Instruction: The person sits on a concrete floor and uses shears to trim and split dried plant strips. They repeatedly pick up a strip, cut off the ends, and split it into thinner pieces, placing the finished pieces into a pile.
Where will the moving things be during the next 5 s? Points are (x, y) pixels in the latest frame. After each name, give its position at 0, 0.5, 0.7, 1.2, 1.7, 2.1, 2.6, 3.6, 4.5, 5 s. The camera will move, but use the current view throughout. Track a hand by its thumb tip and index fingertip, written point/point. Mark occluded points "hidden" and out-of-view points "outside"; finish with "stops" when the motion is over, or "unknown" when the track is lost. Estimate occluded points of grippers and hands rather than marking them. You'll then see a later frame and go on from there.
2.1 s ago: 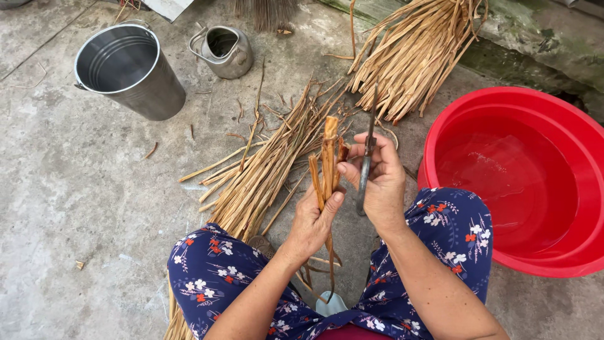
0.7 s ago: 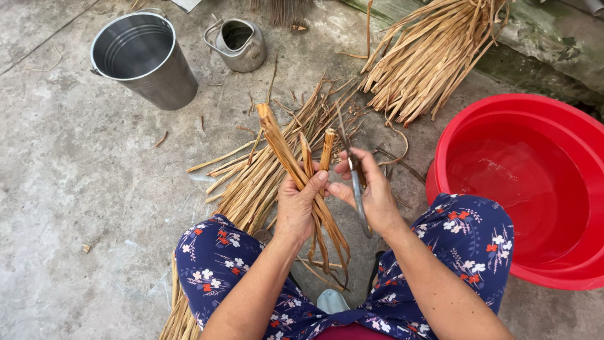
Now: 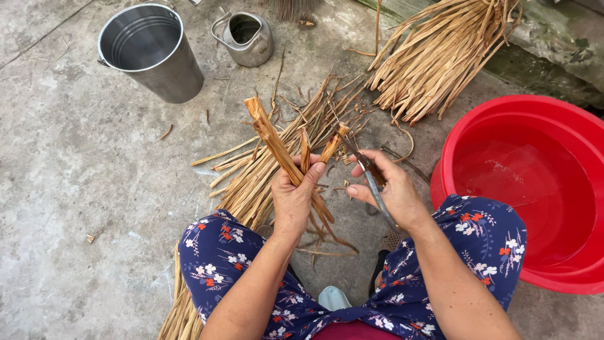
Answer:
large metal shears: (365, 170) (353, 174) (351, 174) (362, 164) (389, 157) (393, 152) (391, 150) (392, 153) (346, 176) (369, 161)
bunch of dried plant strips: (300, 179) (314, 186) (314, 186) (319, 187) (332, 193) (341, 194) (332, 189) (329, 192) (309, 183) (321, 190)
left hand: (321, 167)/(317, 161) (326, 170)/(329, 165) (327, 171)/(330, 166) (333, 174)/(336, 170) (350, 183)/(352, 172) (366, 197)/(350, 170) (341, 182)/(350, 174) (350, 189)/(348, 183) (326, 171)/(327, 170) (343, 190)/(343, 185)
right hand: (346, 193)/(355, 158) (332, 192)/(350, 154) (330, 193)/(350, 155) (341, 182)/(350, 165) (358, 167)/(374, 142) (358, 167)/(374, 142) (359, 172)/(369, 143) (356, 171)/(370, 145) (329, 194)/(342, 171) (347, 179)/(353, 154)

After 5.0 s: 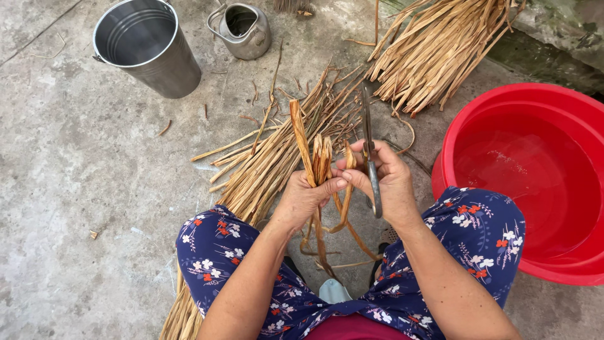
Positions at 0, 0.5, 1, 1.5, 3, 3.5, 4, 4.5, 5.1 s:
large metal shears: (369, 154) (373, 150) (401, 146) (397, 139) (374, 148) (390, 142) (375, 176) (370, 159) (388, 174)
bunch of dried plant strips: (321, 184) (327, 183) (341, 179) (323, 183) (308, 172) (321, 172) (322, 184) (343, 170) (288, 164)
left hand: (343, 183)/(344, 178) (347, 191)/(353, 185) (360, 188)/(345, 177) (341, 175)/(342, 171) (320, 159)/(326, 155) (343, 177)/(344, 155) (344, 187)/(343, 175) (350, 185)/(344, 159) (253, 120)/(261, 112)
right hand: (347, 173)/(353, 147) (346, 173)/(354, 132) (365, 158)/(386, 129) (367, 159)/(372, 133) (341, 172)/(354, 146) (362, 160)/(369, 132) (369, 192)/(370, 151) (341, 173)/(357, 145) (342, 203)/(352, 176)

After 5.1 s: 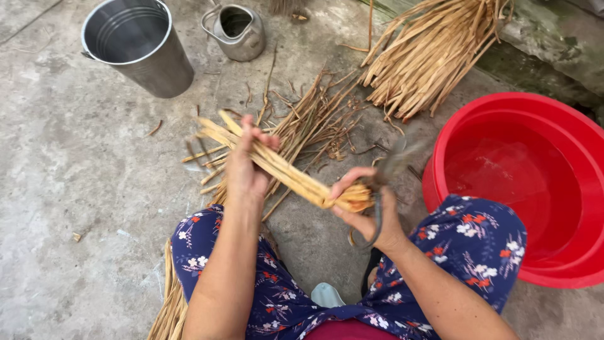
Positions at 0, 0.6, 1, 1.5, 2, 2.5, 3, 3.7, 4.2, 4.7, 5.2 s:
large metal shears: (383, 179) (324, 246) (368, 178) (351, 183) (383, 164) (402, 150) (352, 186) (385, 153) (369, 164) (381, 162) (380, 161)
bunch of dried plant strips: (283, 168) (242, 146) (266, 149) (281, 164) (270, 164) (269, 177) (228, 160) (240, 164) (261, 171) (270, 172) (281, 178)
left hand: (248, 123)/(257, 115) (227, 105)/(243, 99) (278, 141)/(287, 131) (302, 161)/(307, 156) (286, 162)/(296, 163) (283, 187)/(292, 190) (237, 154)/(255, 151) (247, 162)/(256, 163) (277, 173)/(286, 172) (289, 177)/(295, 180) (301, 185)/(296, 188)
right hand: (337, 208)/(348, 181) (342, 256)/(326, 239) (353, 200)/(359, 166) (340, 209)/(353, 172) (367, 186)/(368, 162) (389, 164)/(382, 150) (345, 202)/(340, 186) (371, 163)/(367, 157) (355, 181)/(356, 166) (360, 181)/(365, 169) (362, 182)/(368, 169)

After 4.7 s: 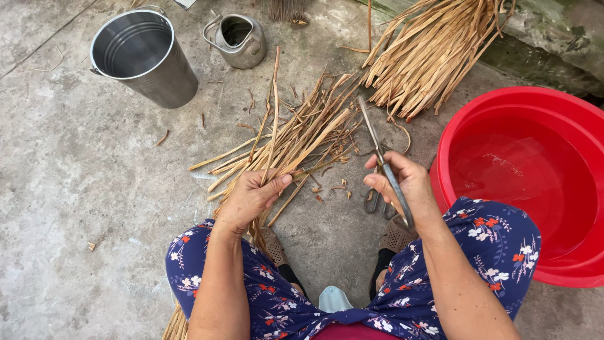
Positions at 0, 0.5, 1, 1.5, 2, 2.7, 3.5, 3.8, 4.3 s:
large metal shears: (382, 161) (382, 160) (389, 159) (316, 184) (449, 109) (378, 146) (438, 151) (456, 156) (479, 175)
bunch of dried plant strips: (271, 175) (283, 181) (289, 193) (272, 154) (391, 164) (237, 152) outside outside hidden
left hand: (290, 180)/(297, 182) (303, 187)/(298, 190) (310, 195)/(313, 189) (271, 145)/(288, 150) (380, 211)/(375, 194) (279, 141)/(285, 143) (155, 331)/(167, 325) (198, 308)/(221, 303) (257, 255)/(248, 248)
right hand: (362, 181)/(366, 168) (364, 181)/(369, 168) (371, 179)/(376, 166) (305, 216)/(312, 180) (415, 118)/(413, 112) (356, 154)/(358, 146) (439, 133)/(433, 132) (455, 135)/(450, 137) (460, 179)/(454, 176)

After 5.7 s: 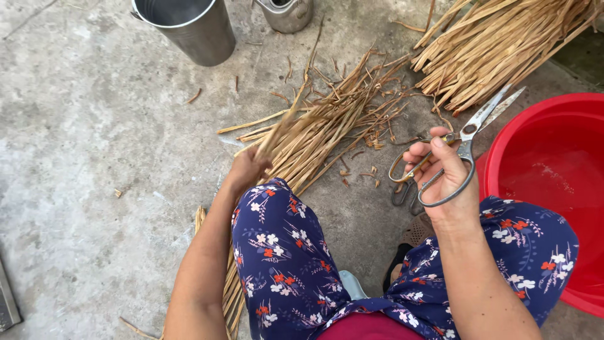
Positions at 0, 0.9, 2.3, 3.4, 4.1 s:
large metal shears: (460, 144) (455, 112) (453, 132) (442, 138) (387, 164)
bunch of dried plant strips: (269, 144) (369, 134) (374, 179) (363, 175) (355, 169)
left hand: (272, 161)/(271, 157) (361, 126)/(383, 143) (388, 184)/(397, 181) (379, 174)/(385, 165) (367, 162)/(372, 154)
right hand: (438, 142)/(436, 132) (387, 138)/(426, 99) (414, 151)/(442, 114) (398, 159)/(427, 122) (361, 183)/(389, 145)

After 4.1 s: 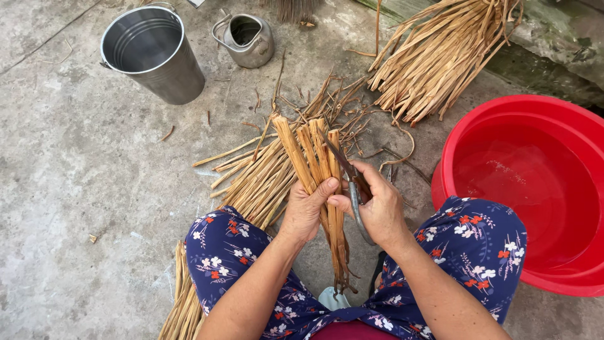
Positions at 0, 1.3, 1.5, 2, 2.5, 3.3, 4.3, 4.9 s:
large metal shears: (351, 181) (402, 158) (395, 175) (405, 153) (409, 152) (400, 157) (360, 184) (373, 170)
bunch of dried plant strips: (324, 189) (337, 198) (337, 196) (337, 195) (337, 200) (326, 195) (301, 182) (320, 193)
left hand: (333, 181)/(337, 174) (352, 194)/(359, 184) (352, 196)/(358, 187) (344, 191)/(354, 176) (344, 193)/(352, 190) (345, 198)/(345, 187) (321, 179)/(320, 172) (337, 192)/(341, 185)
right hand: (330, 201)/(351, 163) (373, 166)/(399, 140) (367, 174)/(392, 149) (371, 171)/(384, 144) (376, 172)/(384, 145) (362, 177)/(377, 149) (335, 194)/(345, 167) (348, 184)/(359, 157)

